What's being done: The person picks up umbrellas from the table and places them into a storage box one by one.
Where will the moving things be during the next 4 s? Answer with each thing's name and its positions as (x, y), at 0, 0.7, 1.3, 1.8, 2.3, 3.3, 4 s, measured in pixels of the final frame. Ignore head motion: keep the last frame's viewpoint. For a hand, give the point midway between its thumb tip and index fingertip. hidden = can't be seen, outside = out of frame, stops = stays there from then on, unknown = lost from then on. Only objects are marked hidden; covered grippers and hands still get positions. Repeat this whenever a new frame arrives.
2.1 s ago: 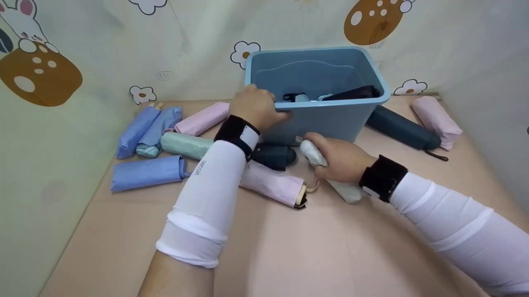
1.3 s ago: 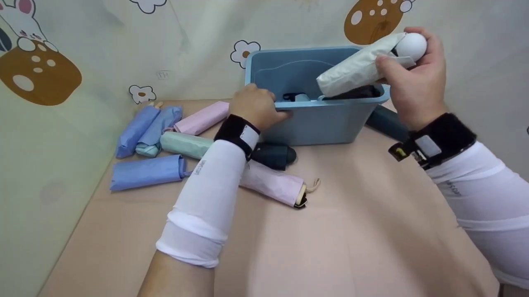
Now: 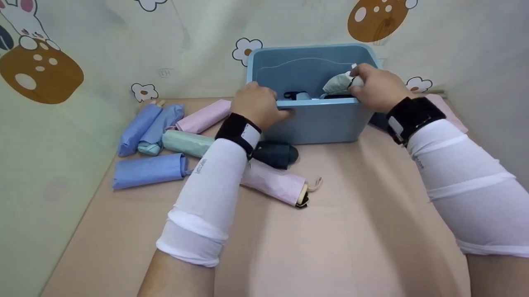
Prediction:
pale whitish-green folded umbrella: (341, 83) (330, 86) (313, 90) stops
right hand: (348, 81) (343, 88) (342, 90) (309, 109) (277, 154) (267, 177) (272, 166)

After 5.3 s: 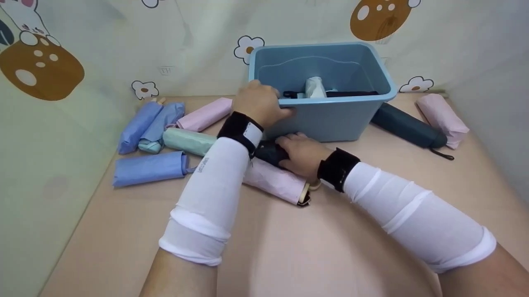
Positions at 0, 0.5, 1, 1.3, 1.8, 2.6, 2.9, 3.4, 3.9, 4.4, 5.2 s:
dark teal folded umbrella: (269, 153) (267, 152) (270, 153) (270, 153) (271, 153) (271, 153) (271, 153) (271, 153) (271, 153) (273, 152) (319, 125)
right hand: (274, 155) (271, 156) (278, 154) (279, 154) (279, 155) (280, 156) (280, 155) (280, 154) (280, 152) (281, 153) (335, 125)

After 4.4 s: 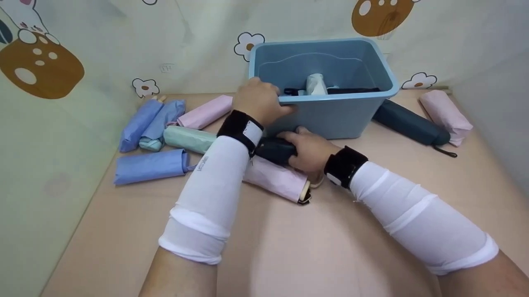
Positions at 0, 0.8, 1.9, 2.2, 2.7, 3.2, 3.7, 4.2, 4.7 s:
dark teal folded umbrella: (274, 150) (320, 123) (333, 81) stops
dark teal folded umbrella with strap: (408, 123) (408, 123) (408, 123) (408, 123) (408, 123) (406, 121) (407, 123) (434, 77) (401, 43)
right hand: (282, 151) (335, 123) (355, 74) (356, 68) (433, 64) (402, 126) (406, 128) (425, 87) (393, 53)

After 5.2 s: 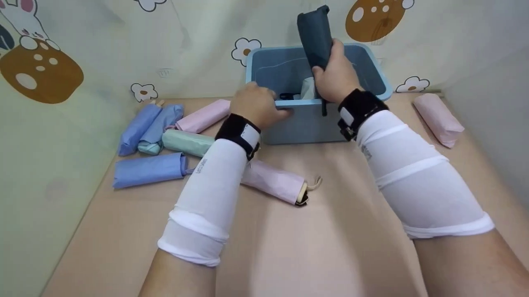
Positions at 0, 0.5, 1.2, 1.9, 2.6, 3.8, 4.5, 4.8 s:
dark teal folded umbrella with strap: (317, 43) (305, 56) (301, 78) hidden hidden hidden hidden hidden
pink folded umbrella: (439, 119) (439, 119) (439, 119) (439, 119) (439, 119) hidden (434, 109) hidden
right hand: (321, 54) (312, 65) (307, 75) (305, 84) (294, 86) (421, 74) (423, 121) unknown

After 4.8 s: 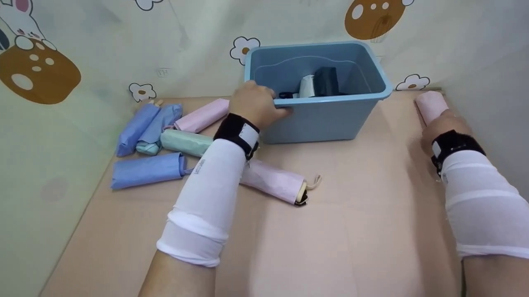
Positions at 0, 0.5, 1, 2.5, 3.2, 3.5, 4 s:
pink folded umbrella: hidden hidden hidden (391, 126) (401, 109) (414, 96) (408, 63)

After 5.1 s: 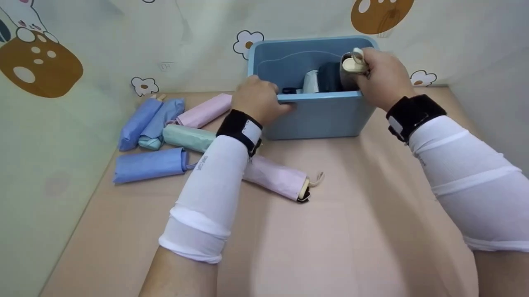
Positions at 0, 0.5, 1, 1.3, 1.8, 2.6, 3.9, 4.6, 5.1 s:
right hand: (352, 72) (353, 75) (353, 81) (352, 76) (351, 74) (351, 74) (354, 74) (362, 73) (367, 72)

